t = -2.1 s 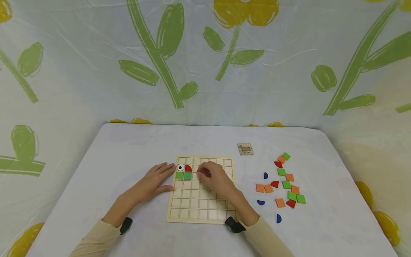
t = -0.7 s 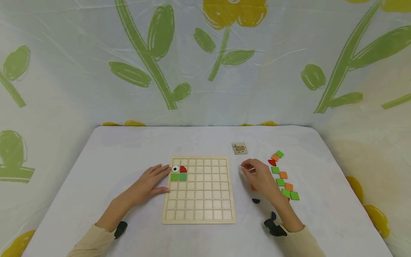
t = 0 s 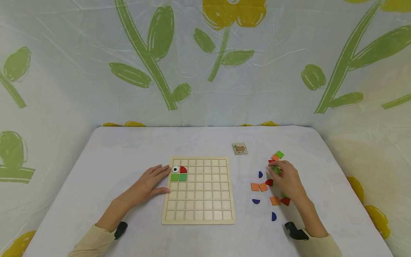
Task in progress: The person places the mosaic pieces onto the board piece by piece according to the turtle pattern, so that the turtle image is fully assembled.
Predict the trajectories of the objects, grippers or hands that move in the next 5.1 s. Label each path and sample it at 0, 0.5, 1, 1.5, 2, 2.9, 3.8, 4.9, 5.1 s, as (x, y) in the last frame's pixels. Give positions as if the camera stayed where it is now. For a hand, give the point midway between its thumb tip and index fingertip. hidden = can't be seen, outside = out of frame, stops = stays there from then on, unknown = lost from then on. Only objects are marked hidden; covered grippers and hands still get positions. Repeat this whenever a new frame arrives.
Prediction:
green square tile: (276, 170) (275, 170) (275, 171) (270, 167) (257, 164) (225, 163) (196, 170) (180, 184) (181, 185)
right hand: (271, 169) (276, 171) (276, 172) (273, 169) (258, 165) (227, 165) (198, 171) (181, 184) (181, 185)

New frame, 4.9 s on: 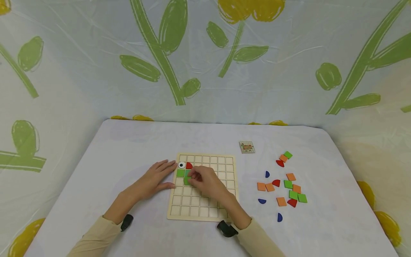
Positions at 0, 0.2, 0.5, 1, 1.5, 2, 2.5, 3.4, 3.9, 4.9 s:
right hand: (188, 181) (188, 182) (189, 183) (192, 180) (205, 176) (222, 174) (241, 171) (275, 179) (278, 184) (277, 183)

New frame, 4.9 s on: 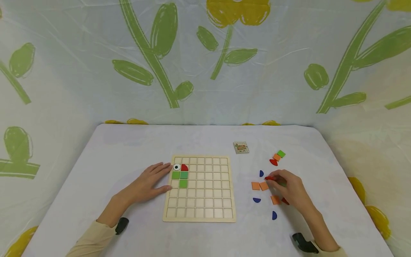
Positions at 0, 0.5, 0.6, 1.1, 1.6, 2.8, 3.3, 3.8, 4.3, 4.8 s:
red quarter-circle tile: (270, 178) (260, 172) (256, 171) (240, 170) (223, 171) (189, 181) (183, 188) (182, 192) stops
right hand: (270, 181) (259, 174) (256, 173) (240, 171) (223, 171) (188, 182) (180, 189) (178, 191) stops

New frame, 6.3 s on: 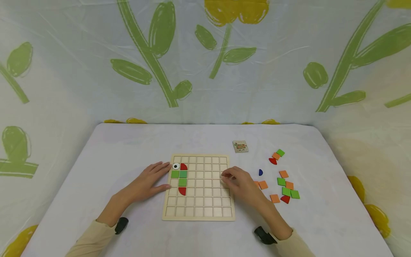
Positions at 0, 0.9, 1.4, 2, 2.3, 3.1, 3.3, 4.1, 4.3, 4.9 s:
orange square tile: (256, 183) (256, 183) (255, 186) (255, 186) (250, 182) (230, 175) (225, 176) (198, 178) (194, 181) (191, 183)
right hand: (223, 180) (252, 182) (255, 187) (252, 188) (249, 184) (229, 176) (224, 176) (198, 179) (194, 180) (190, 184)

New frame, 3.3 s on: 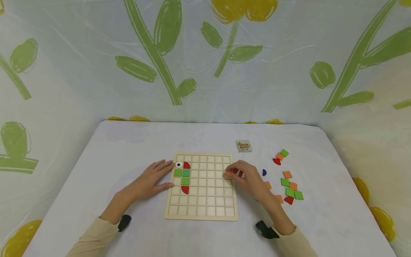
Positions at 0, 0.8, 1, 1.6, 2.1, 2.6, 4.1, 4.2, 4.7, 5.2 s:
orange square tile: (228, 175) (202, 177) (197, 180) (194, 181) stops
right hand: (227, 175) (202, 178) (197, 179) (193, 183) (195, 181) (208, 176) (258, 178) (261, 179) (264, 186) (265, 187)

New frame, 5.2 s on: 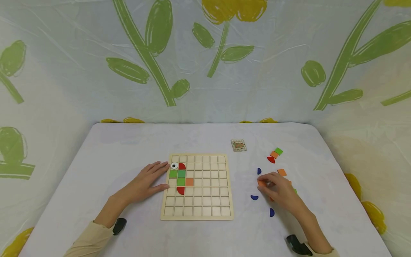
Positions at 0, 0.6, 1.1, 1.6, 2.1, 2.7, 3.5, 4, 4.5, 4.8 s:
orange square tile: (261, 184) (261, 183) (253, 177) (238, 175) (223, 173) (202, 177) (188, 188) stops
right hand: (260, 186) (259, 183) (252, 178) (237, 175) (223, 175) (204, 179) (187, 189) stops

